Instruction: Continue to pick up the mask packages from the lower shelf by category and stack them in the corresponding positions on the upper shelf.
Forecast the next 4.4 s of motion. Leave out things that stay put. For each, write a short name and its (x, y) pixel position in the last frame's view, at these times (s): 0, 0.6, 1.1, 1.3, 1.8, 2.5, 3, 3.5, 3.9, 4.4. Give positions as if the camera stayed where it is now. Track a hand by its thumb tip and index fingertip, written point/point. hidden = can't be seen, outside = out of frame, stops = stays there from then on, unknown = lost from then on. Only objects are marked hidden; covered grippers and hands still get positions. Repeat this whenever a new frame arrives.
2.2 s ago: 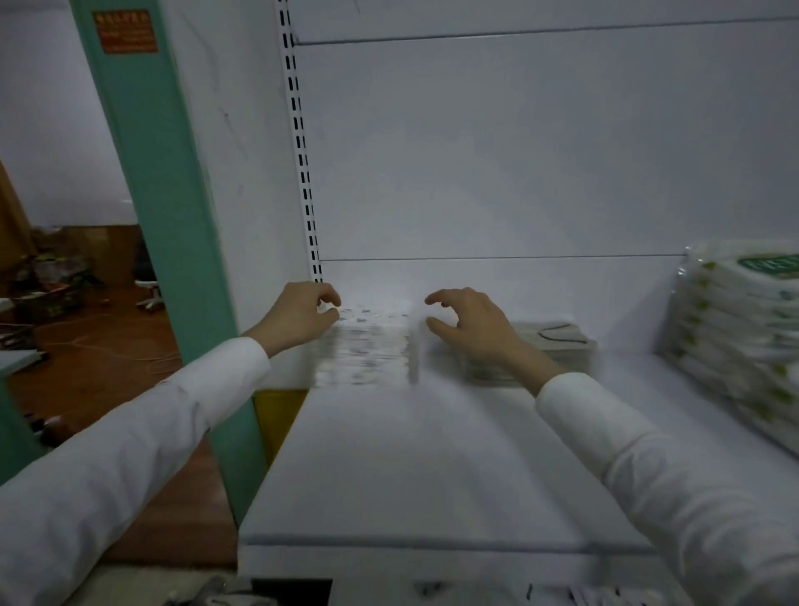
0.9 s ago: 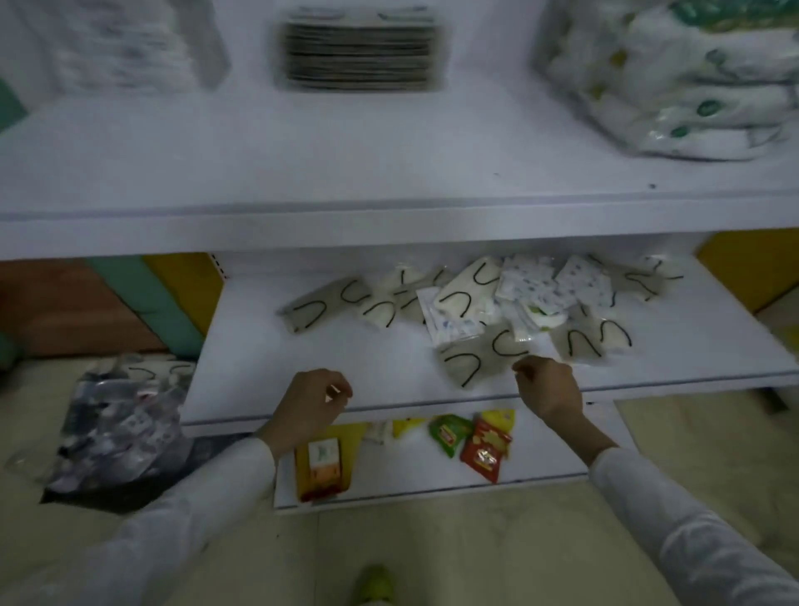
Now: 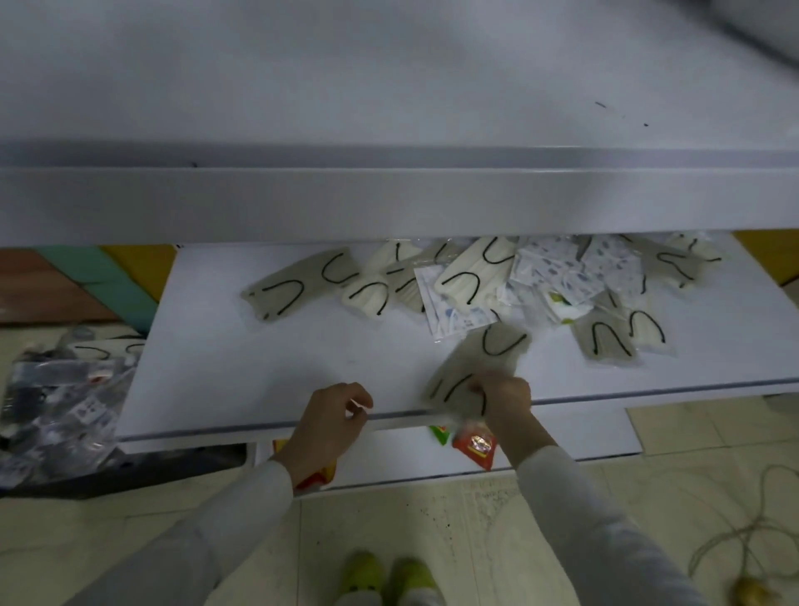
gray mask packet with black loops: (476, 369) (248, 357) (168, 353) (180, 357) (185, 367) (253, 332) hidden hidden hidden hidden
gray mask packet with black loops: (301, 285) (301, 285) (297, 286) (290, 320) (293, 332) (303, 333) (332, 350) (412, 401) hidden outside
left hand: (358, 406)/(372, 405) (235, 366)/(237, 358) (152, 364)/(152, 350) (165, 366)/(163, 356) (168, 378)/(168, 367) (252, 319)/(276, 320) (334, 355)/(326, 340) (347, 434)/(263, 304) unknown
right hand: (472, 381)/(488, 387) (295, 332)/(302, 340) (259, 332)/(258, 323) (274, 368)/(284, 370) (295, 341)/(320, 326) (290, 360)/(303, 316) (330, 402)/(371, 290) (475, 401)/(444, 344) unknown

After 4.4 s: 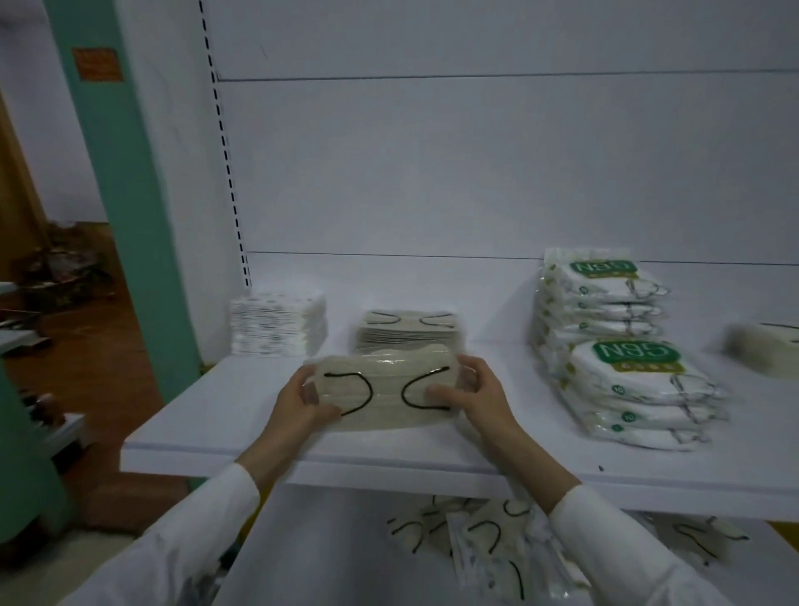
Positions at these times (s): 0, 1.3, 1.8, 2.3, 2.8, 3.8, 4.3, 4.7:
gray mask packet with black loops: (386, 389) (411, 304) (406, 315) (410, 316) (410, 316) hidden hidden hidden
cream mask packet with black loops: (411, 529) (411, 529) (411, 529) (411, 529) (411, 529) (411, 529) (400, 527) (405, 584)
left hand: (346, 415)/(340, 372) (364, 300)/(361, 288) (362, 309)/(365, 317) (358, 332)/(361, 325) (446, 525)/(452, 516) (352, 596)/(358, 591) outside/(349, 605) outside/(371, 602)
right hand: (427, 391)/(446, 361) (471, 310)/(475, 297) (450, 315)/(460, 313) (460, 332)/(457, 308) (560, 531)/(536, 516) (400, 602)/(400, 564) (370, 569)/(384, 545) outside

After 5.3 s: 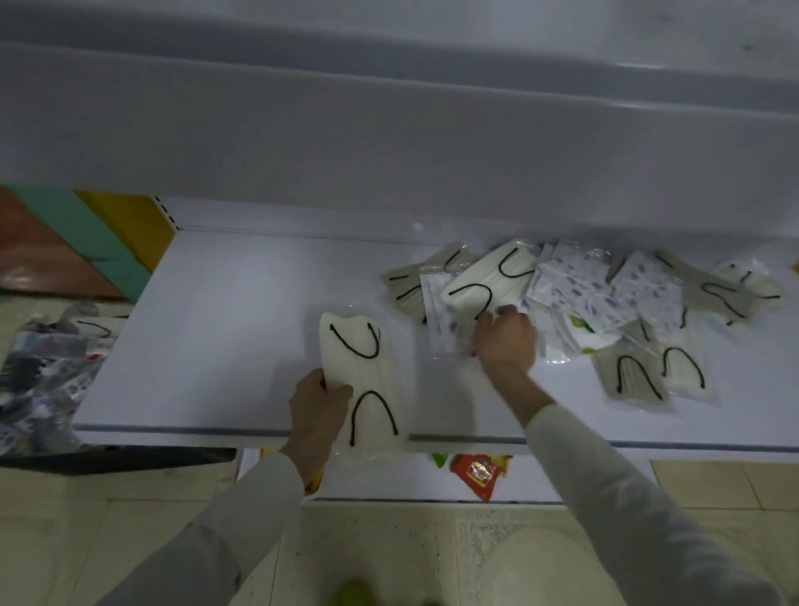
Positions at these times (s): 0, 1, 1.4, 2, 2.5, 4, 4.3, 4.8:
cream mask packet with black loops: (362, 381) (349, 350) (361, 352) (487, 373) hidden hidden hidden hidden
cream mask packet with black loops: (491, 281) (407, 358) (423, 361) (621, 501) hidden hidden hidden hidden
left hand: (344, 388)/(346, 384) (357, 359)/(369, 360) (415, 353)/(394, 337) outside/(318, 297) unknown
right hand: (492, 312)/(500, 313) (447, 376)/(442, 369) (482, 407)/(494, 378) (784, 545)/(770, 530) unknown

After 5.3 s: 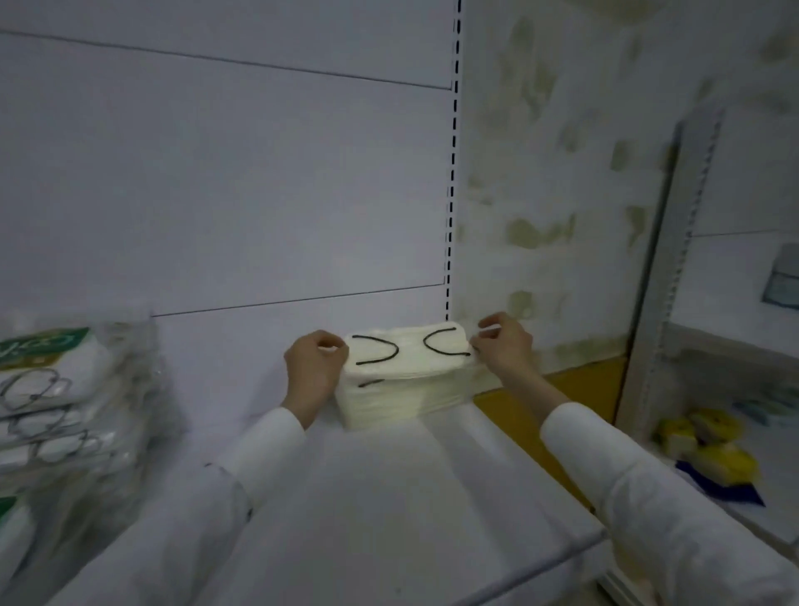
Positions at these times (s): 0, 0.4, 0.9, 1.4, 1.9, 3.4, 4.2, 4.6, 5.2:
left hand: (344, 346)/(344, 343) (342, 364)/(346, 365) (345, 366)/(344, 358) (322, 456)/(318, 430) outside outside outside outside outside
right hand: (474, 337)/(478, 326) (448, 345)/(445, 345) (452, 338)/(455, 333) (470, 392)/(459, 361) outside outside outside outside outside

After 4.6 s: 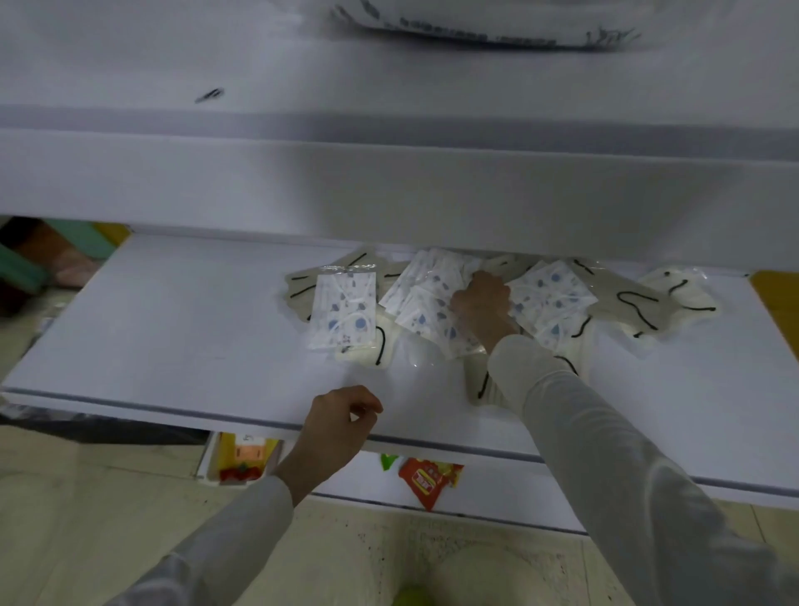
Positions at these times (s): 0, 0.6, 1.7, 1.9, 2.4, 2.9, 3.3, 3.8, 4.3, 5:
white blue-patterned mask packets: (437, 300) (425, 304) (409, 363) (417, 368) (446, 345) hidden hidden hidden hidden hidden
white blue-patterned mask packet: (551, 301) (551, 301) (548, 296) (549, 297) (527, 354) (633, 392) hidden hidden hidden hidden
left hand: (367, 406)/(383, 407) (350, 400)/(361, 399) (414, 374)/(406, 349) (420, 378)/(412, 355) (481, 367)/(476, 336) (583, 396)/(594, 319) outside unknown
right hand: (462, 295)/(473, 287) (444, 284)/(448, 286) (545, 315)/(556, 320) (554, 318)/(553, 322) (566, 385)/(558, 364) (680, 401)/(738, 299) unknown

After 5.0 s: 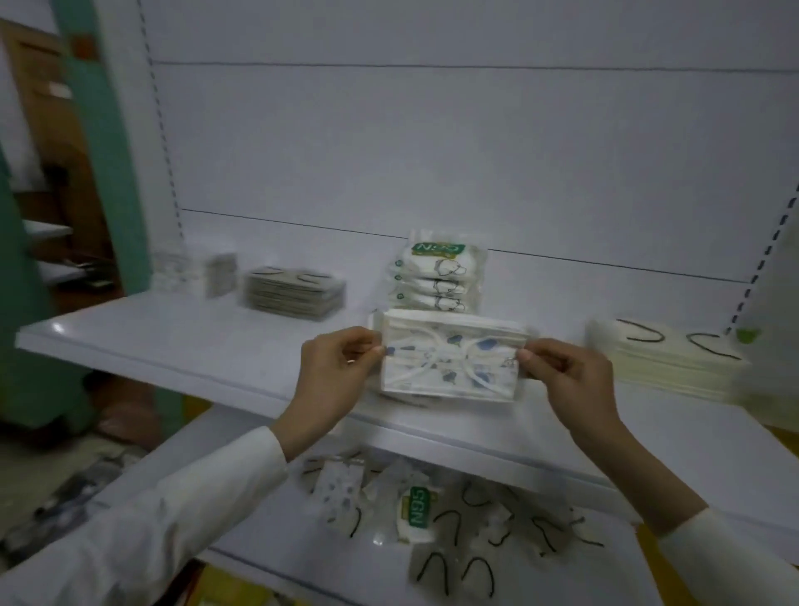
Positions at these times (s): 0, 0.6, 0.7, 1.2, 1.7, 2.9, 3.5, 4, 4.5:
white blue-patterned mask packet: (449, 359) (86, 319) (86, 308) (156, 226) (179, 236) (83, 252) hidden hidden hidden
white blue-patterned mask packet: (337, 491) (337, 491) (337, 491) (337, 491) (337, 491) (337, 491) (337, 491) (330, 479) (319, 495)
left hand: (382, 349)/(383, 345) (34, 318)/(35, 313) (43, 309)/(42, 301) (127, 219)/(123, 209) (167, 230)/(172, 234) (131, 366)/(142, 365) (203, 506)/(209, 506) (248, 505)/(255, 504) (259, 509)/(266, 509)
right hand: (518, 354)/(513, 349) (171, 310)/(172, 314) (168, 300)/(166, 292) (209, 234)/(215, 230) (228, 242)/(227, 245) (145, 363)/(157, 352) (316, 549)/(328, 534) (325, 491)/(345, 490) (305, 512)/(346, 493)

